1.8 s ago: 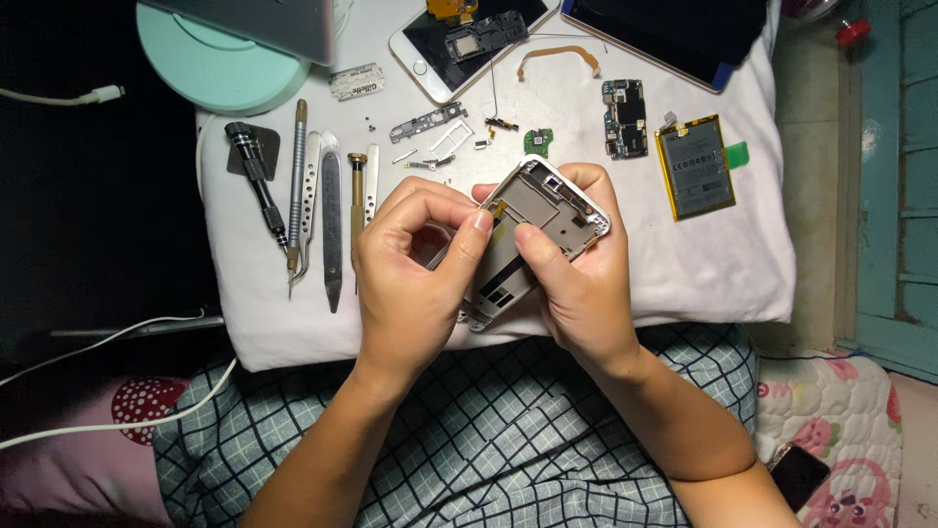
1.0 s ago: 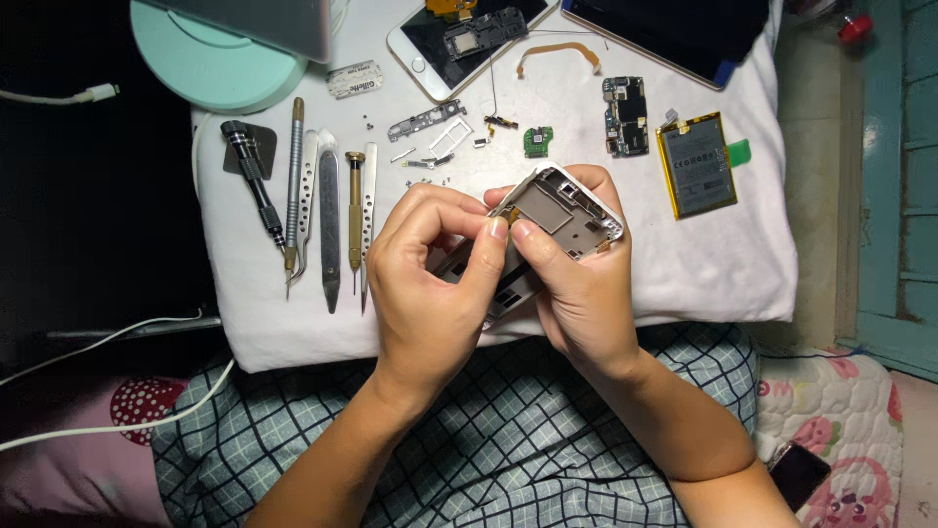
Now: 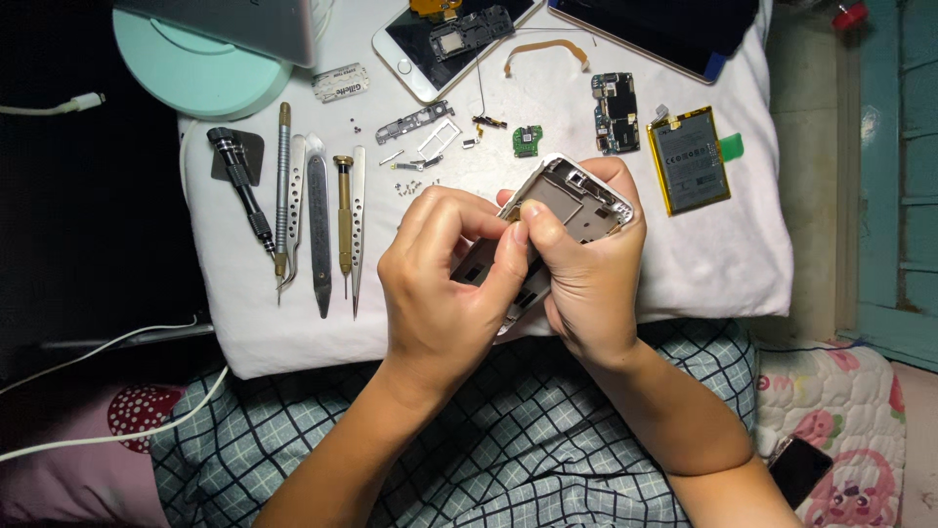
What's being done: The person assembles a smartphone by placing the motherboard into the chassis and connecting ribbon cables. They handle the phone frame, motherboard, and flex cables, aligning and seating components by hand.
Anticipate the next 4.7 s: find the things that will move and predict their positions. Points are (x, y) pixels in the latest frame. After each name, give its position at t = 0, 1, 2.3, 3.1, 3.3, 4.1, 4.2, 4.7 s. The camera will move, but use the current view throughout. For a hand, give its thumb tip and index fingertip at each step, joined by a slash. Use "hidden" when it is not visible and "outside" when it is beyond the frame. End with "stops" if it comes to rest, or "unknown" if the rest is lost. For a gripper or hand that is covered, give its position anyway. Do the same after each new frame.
silver phone chassis frame: (545, 241) (541, 242) (514, 257) (522, 257) (525, 263) (534, 251) stops
left hand: (518, 220)/(503, 240) (498, 210)/(493, 217) (498, 220)/(492, 230) (517, 225)/(506, 230) (521, 228)/(511, 236) (516, 235)/(512, 226) (516, 229)/(511, 233) (500, 240)/(521, 221)
right hand: (524, 204)/(568, 188) (526, 203)/(557, 186) (531, 217)/(518, 217) (542, 220)/(525, 212) (553, 225)/(525, 220) (554, 212)/(538, 206) stops

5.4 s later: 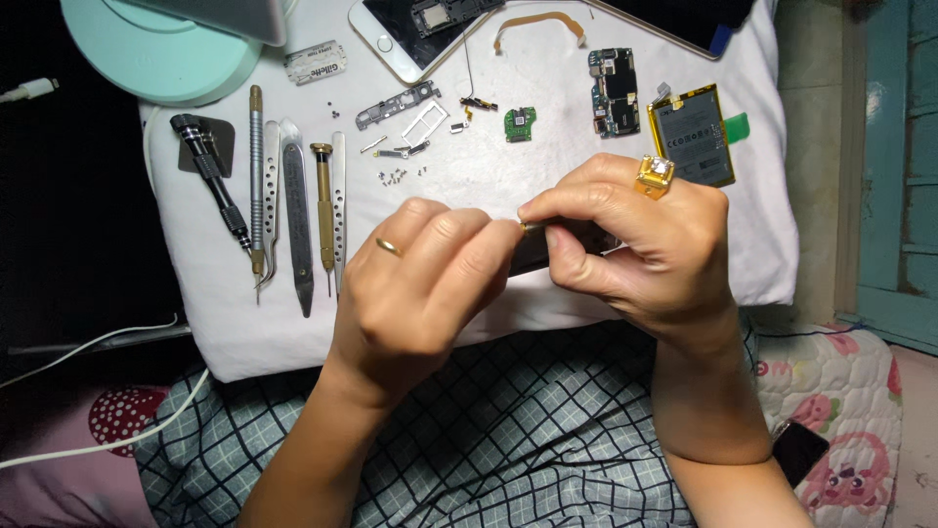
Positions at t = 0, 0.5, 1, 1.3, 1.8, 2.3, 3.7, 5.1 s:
silver phone chassis frame: (531, 249) (531, 247) (529, 249) (530, 250) (532, 246) (528, 245) (526, 219) (528, 235)
left hand: (508, 246)/(509, 223) (503, 240)/(508, 221) (510, 241)/(506, 225) (482, 286)/(512, 256) (488, 271)/(513, 250) (494, 274)/(512, 248) (465, 205)/(450, 183) (402, 180)/(378, 127)
right hand: (538, 216)/(527, 210) (544, 222)/(564, 158) (548, 223)/(586, 166) (551, 235)/(597, 215) (552, 246)/(604, 228) (548, 243)/(604, 238) (532, 204)/(549, 125) (536, 239)/(512, 151)

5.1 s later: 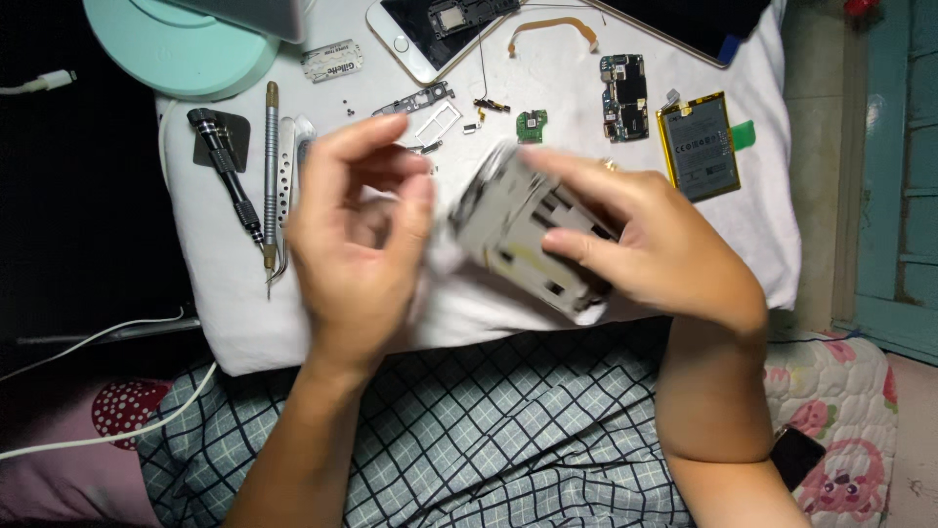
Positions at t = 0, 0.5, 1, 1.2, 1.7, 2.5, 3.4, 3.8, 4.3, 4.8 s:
silver phone chassis frame: (539, 235) (516, 256) stops
small black and gold flex cable: (491, 106) (491, 106) (491, 106) (493, 108) (503, 190) (483, 228) (479, 230) (479, 232) (484, 220) (483, 218)
left hand: (420, 177)/(398, 124) (387, 165)/(404, 157) (466, 169)/(460, 155) (455, 168)/(458, 147) (472, 188)/(475, 174) (472, 219)/(464, 191) (474, 218)/(469, 194) (475, 224)/(473, 196) (479, 211)/(469, 225) (478, 217)/(464, 223)
right hand: (547, 239)/(525, 152) (509, 227)/(507, 195) (511, 163)/(502, 148) (515, 157)/(497, 125) (519, 199)/(511, 197) (488, 214)/(495, 213) (494, 224)/(498, 222) (494, 225)/(500, 227) (501, 218)/(515, 222) (497, 212)/(500, 203)

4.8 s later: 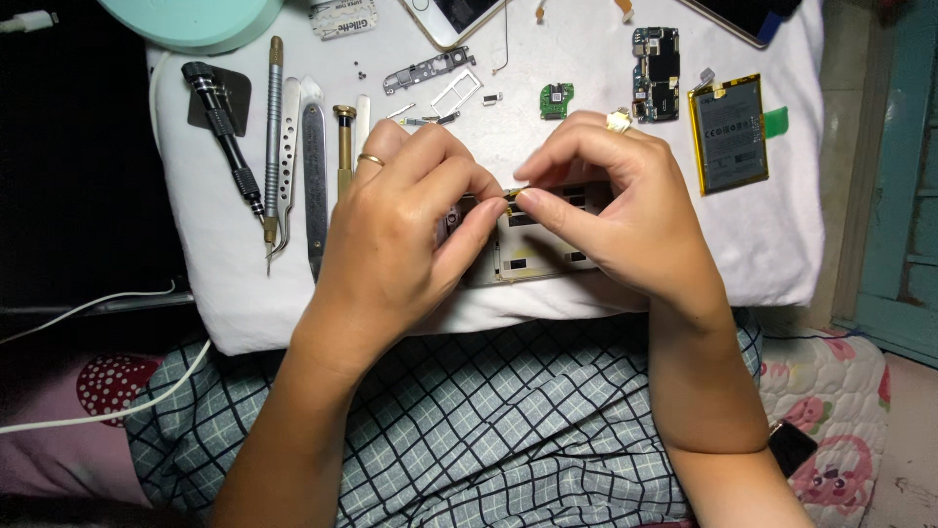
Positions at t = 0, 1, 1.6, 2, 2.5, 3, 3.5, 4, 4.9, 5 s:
silver phone chassis frame: (532, 236) (532, 236) (532, 236) (532, 236) (532, 236) (532, 236) (532, 236) (535, 238) (539, 187) (543, 190)
left hand: (500, 196)/(484, 201) (453, 238)/(469, 223) (460, 231)/(486, 209) (467, 224)/(485, 209) (483, 186)/(467, 192) (487, 193)/(473, 186) (505, 188)/(471, 199) (498, 186)/(479, 191) (507, 181)/(503, 182) (505, 186)/(503, 186)
right hand: (518, 192)/(522, 183) (506, 185)/(516, 197) (508, 184)/(518, 197) (509, 186)/(523, 198) (510, 181)/(521, 185) (522, 185)/(526, 179) (517, 190)/(515, 179) (513, 191)/(525, 186) (545, 187)/(554, 161) (532, 199)/(552, 168)

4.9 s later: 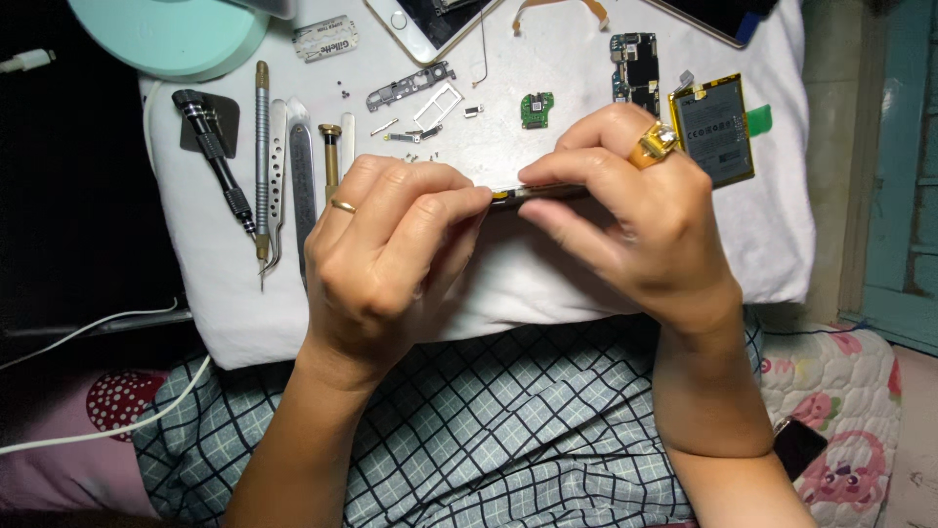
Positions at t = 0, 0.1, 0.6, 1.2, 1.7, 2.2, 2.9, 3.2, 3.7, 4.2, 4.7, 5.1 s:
silver phone chassis frame: (513, 198) (516, 201) (508, 215) (512, 214) (505, 206) (513, 257) (511, 263) stops
small black and gold flex cable: (500, 195) (503, 198) (502, 212) (503, 212) (480, 208) (485, 207) (489, 215) stops
left hand: (480, 194)/(478, 194) (477, 199)/(478, 198) (478, 229)/(486, 216) (464, 210)/(485, 213) (479, 212)/(460, 177) (467, 223)/(465, 191) (473, 222)/(470, 203) (469, 226)/(469, 207) (468, 229)/(467, 207) (479, 237)/(477, 211) (469, 228)/(475, 212) (468, 223)/(473, 204)
right hand: (523, 196)/(530, 171) (510, 209)/(528, 178) (508, 213)/(520, 206) (528, 215)/(515, 211) (518, 206)/(499, 194) (516, 210)/(505, 204) (514, 218)/(503, 214) stops

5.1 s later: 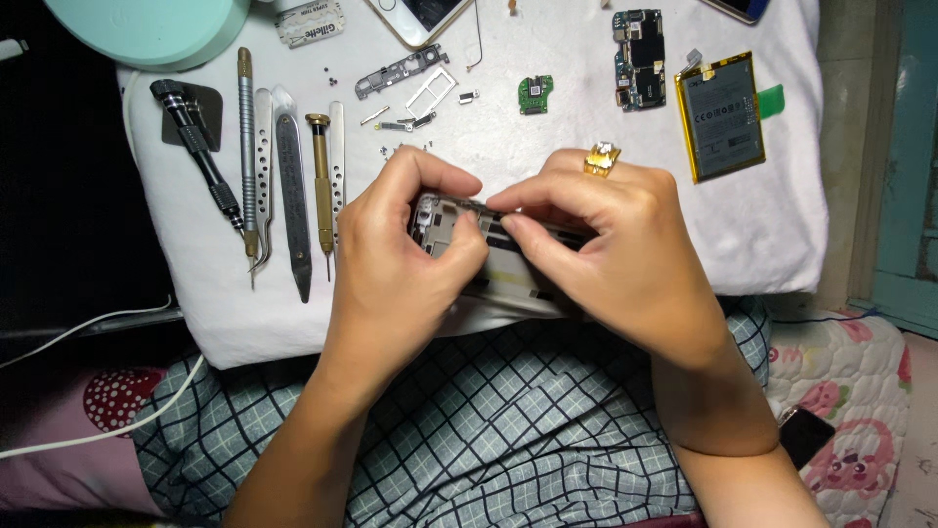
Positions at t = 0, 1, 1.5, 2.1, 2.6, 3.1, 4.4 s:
silver phone chassis frame: (504, 258) (520, 245) (521, 227) stops
small black and gold flex cable: (481, 210) (482, 203) (483, 185) stops
phone motherboard: (639, 60) (639, 60) (639, 60) (639, 60) (635, 70) (492, 171) (489, 222)
left hand: (462, 214)/(466, 194) (444, 204)/(453, 163) (341, 171)/(364, 157) (348, 164)/(384, 160) (358, 169)/(385, 167) (449, 196)/(446, 145) (520, 281)/(454, 146)
right hand: (512, 212)/(490, 204) (509, 203)/(499, 196) (510, 177)/(493, 171) (608, 89)/(644, 32) (627, 106)/(661, 42) (515, 195)/(535, 143) (519, 303)/(485, 166)

